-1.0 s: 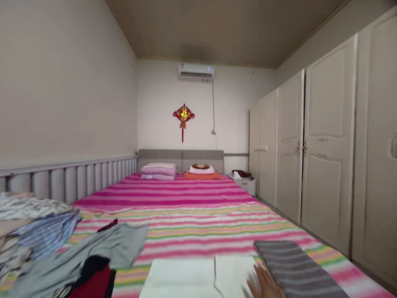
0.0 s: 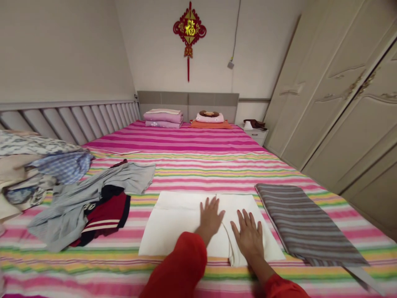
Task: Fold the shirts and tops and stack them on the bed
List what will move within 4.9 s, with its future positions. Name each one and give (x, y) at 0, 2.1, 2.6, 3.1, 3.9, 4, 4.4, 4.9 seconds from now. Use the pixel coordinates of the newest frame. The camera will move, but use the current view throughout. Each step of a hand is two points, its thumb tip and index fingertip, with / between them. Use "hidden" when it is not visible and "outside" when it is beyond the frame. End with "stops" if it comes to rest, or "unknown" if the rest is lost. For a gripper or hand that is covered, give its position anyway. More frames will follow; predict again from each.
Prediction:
white shirt: (208, 225) (246, 226) (238, 223) (238, 222) (235, 225) (234, 226) (238, 224) (238, 224)
left hand: (222, 209)/(218, 198) (229, 212)/(227, 204) (222, 222)/(220, 209) (219, 218)/(220, 209) unknown

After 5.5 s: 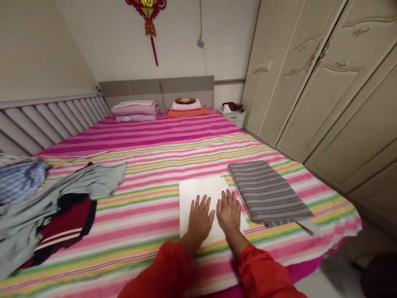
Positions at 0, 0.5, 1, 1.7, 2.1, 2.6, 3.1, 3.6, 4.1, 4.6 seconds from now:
white shirt: (208, 205) (208, 205) (208, 205) (205, 207) (203, 203) (258, 182) (269, 179) (270, 182) (269, 186) (269, 186)
left hand: (212, 211)/(210, 199) (197, 191)/(190, 184) (185, 215)/(183, 202) (149, 215)/(149, 206) (150, 216)/(149, 206) (150, 216)/(149, 207) (149, 215)/(149, 207) (149, 215)/(149, 208) (149, 215)/(149, 208) (149, 218)/(151, 209)
right hand: (220, 200)/(223, 191) (220, 200)/(223, 191) (220, 199)/(227, 190) (221, 200)/(227, 195) (217, 190)/(218, 181) (275, 173)/(271, 166) (287, 169)/(282, 160) (283, 173)/(278, 166) (282, 167)/(286, 157) (242, 185)/(241, 181)

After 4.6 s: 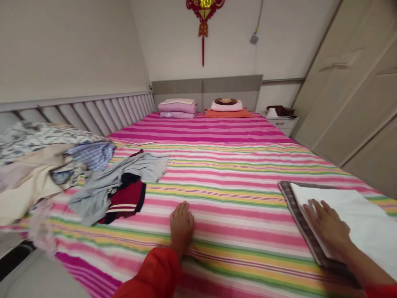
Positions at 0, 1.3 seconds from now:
left hand: (187, 212)/(189, 203) (90, 208)/(94, 212)
right hand: (299, 208)/(296, 203) (221, 233)/(222, 219)

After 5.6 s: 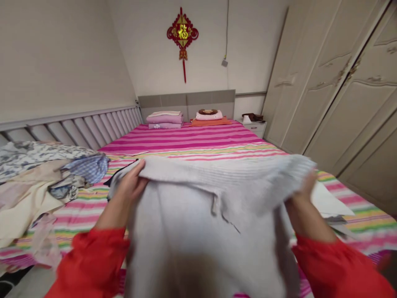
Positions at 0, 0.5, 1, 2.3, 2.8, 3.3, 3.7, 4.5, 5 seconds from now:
light grey ribbed top: (211, 223) (206, 214) (198, 215) (197, 208) (197, 208) (201, 208) (203, 207) (203, 204) (203, 204)
left hand: (141, 162)/(148, 161) (166, 216)/(159, 210) unknown

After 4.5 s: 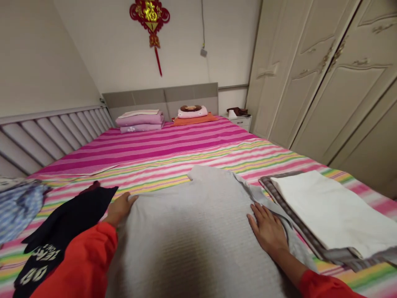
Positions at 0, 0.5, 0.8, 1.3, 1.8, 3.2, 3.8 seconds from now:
light grey ribbed top: (198, 236) (198, 244) (202, 247) (206, 271) (206, 271) (206, 271) (210, 292)
left hand: (137, 196)/(134, 198) (210, 221)/(211, 207) (135, 213)/(133, 207) (178, 263)/(176, 243) (127, 272)/(128, 253) outside/(157, 275) outside
right hand: (249, 214)/(251, 204) (250, 215)/(251, 205) (250, 214)/(250, 204) (250, 214)/(250, 204) (250, 214)/(251, 204) outside outside

